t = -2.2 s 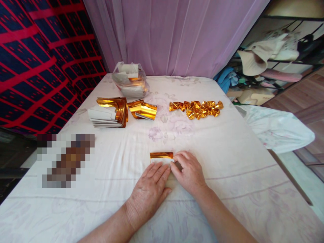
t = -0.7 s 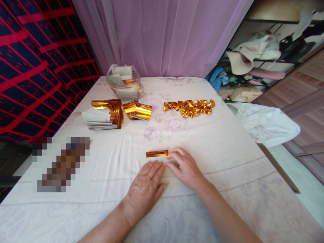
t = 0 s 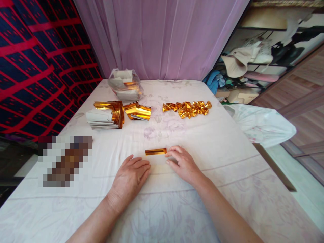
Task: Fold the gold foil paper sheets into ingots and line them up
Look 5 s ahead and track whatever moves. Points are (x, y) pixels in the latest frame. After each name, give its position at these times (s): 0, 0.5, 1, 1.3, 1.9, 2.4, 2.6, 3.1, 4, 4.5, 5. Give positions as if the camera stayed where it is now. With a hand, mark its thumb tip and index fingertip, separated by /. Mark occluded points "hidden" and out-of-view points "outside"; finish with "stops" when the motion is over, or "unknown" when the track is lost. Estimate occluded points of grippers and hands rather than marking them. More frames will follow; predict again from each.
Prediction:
gold foil paper sheet with white back: (156, 156) (156, 158) (157, 160) (156, 161) (156, 161) (159, 165) (164, 152) (151, 155) (156, 164) stops
left hand: (149, 170)/(151, 168) (143, 161)/(143, 151) (144, 160)/(146, 150) (143, 162)/(148, 158) (143, 163)/(148, 160) (145, 162)/(144, 156) (153, 169)/(151, 172) (154, 167)/(155, 163) (147, 167)/(151, 156) (160, 181)/(160, 170) (158, 180)/(160, 171)
right hand: (169, 160)/(165, 158) (170, 161)/(164, 154) (169, 161)/(163, 156) (170, 161)/(163, 158) (168, 160)/(165, 149) (170, 157)/(166, 158) (176, 154)/(170, 152) (157, 170)/(151, 164) (166, 160)/(163, 155) (175, 175)/(163, 165) (167, 170)/(163, 170)

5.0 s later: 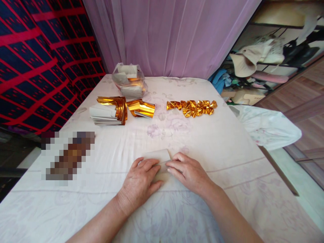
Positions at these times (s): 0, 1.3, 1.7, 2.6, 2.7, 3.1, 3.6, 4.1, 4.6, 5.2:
left hand: (161, 179)/(163, 169) (165, 181)/(164, 166) (165, 182)/(163, 166) (163, 181)/(163, 167) (161, 182)/(163, 168) (164, 185)/(164, 171) (165, 186)/(164, 172) (151, 172)/(159, 166) (151, 163)/(152, 152) (149, 162)/(152, 152)
right hand: (171, 169)/(166, 168) (168, 157)/(170, 158) (170, 157)/(169, 156) (168, 158)/(167, 158) (168, 158)/(167, 159) (168, 159)/(165, 157) (168, 158)/(166, 155) (168, 158)/(168, 158) (168, 160)/(168, 161) (167, 158)/(169, 162)

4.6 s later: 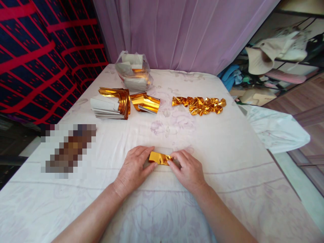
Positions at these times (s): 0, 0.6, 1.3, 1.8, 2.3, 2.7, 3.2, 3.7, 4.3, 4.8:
left hand: (154, 160)/(155, 149) (151, 159)/(154, 149) (149, 167)/(158, 161) (151, 174)/(159, 163) (160, 179)/(162, 164) (153, 182)/(155, 165) (149, 180)/(152, 167) (147, 178)/(152, 166) (149, 162)/(151, 160) (157, 167)/(158, 163)
right hand: (171, 158)/(171, 159) (171, 156)/(172, 161) (171, 156)/(171, 160) (165, 161)/(170, 159) (173, 162)/(170, 159) (172, 162)/(170, 159) (173, 161)/(170, 160) (163, 168)/(158, 164) (168, 161)/(164, 159) (164, 163)/(161, 164)

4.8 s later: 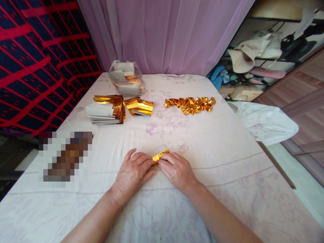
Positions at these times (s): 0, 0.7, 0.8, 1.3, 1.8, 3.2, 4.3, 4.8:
left hand: (153, 167)/(154, 163) (154, 166)/(152, 167) (153, 166)/(151, 167) (152, 166)/(150, 169) (152, 165)/(150, 168) (151, 165)/(150, 166) (154, 163)/(156, 162) (154, 162)/(149, 158)
right hand: (160, 162)/(158, 164) (160, 164)/(161, 168) (160, 164)/(161, 168) (161, 162)/(162, 167) (161, 162)/(162, 167) (165, 164)/(162, 165) (177, 160)/(166, 153) (167, 161)/(161, 158)

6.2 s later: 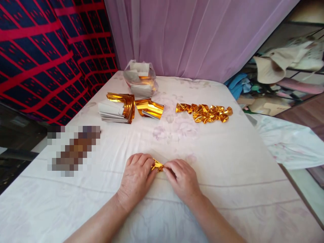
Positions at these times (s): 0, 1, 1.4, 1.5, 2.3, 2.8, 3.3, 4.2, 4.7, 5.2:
gold foil paper sheet with white back: (157, 165) (158, 166) (158, 166) (158, 166) (158, 165) (156, 163) (156, 159) (156, 163) stops
left hand: (156, 168)/(155, 166) (157, 167)/(155, 166) (157, 167)/(154, 165) (157, 167)/(155, 165) (153, 166)/(156, 168) (158, 174)/(158, 171) (157, 168)/(157, 168) (154, 175)/(156, 173) stops
right hand: (165, 167)/(164, 170) (164, 165)/(166, 170) (166, 166)/(166, 170) (167, 166)/(167, 171) (170, 172)/(164, 169) (167, 170)/(162, 168) (170, 169)/(162, 166) (161, 170)/(161, 173) stops

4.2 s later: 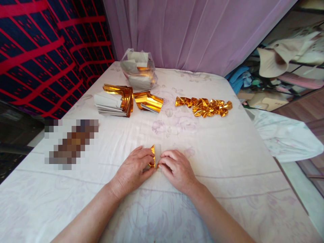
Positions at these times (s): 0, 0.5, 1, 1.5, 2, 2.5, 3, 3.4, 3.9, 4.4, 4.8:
left hand: (153, 167)/(155, 166) (156, 167)/(155, 165) (155, 167)/(155, 165) (153, 166)/(155, 164) (150, 167)/(155, 169) (152, 167)/(156, 168) (151, 165)/(159, 159) (151, 166)/(158, 159) (152, 167)/(159, 157) stops
right hand: (160, 163)/(160, 166) (160, 162)/(160, 166) (159, 163)/(159, 163) (164, 157)/(161, 159) (166, 154)/(162, 147) (163, 151)/(163, 151) (162, 153)/(163, 152) (163, 152)/(162, 144) (163, 150)/(162, 150) (165, 152)/(160, 151) (165, 153)/(160, 153)

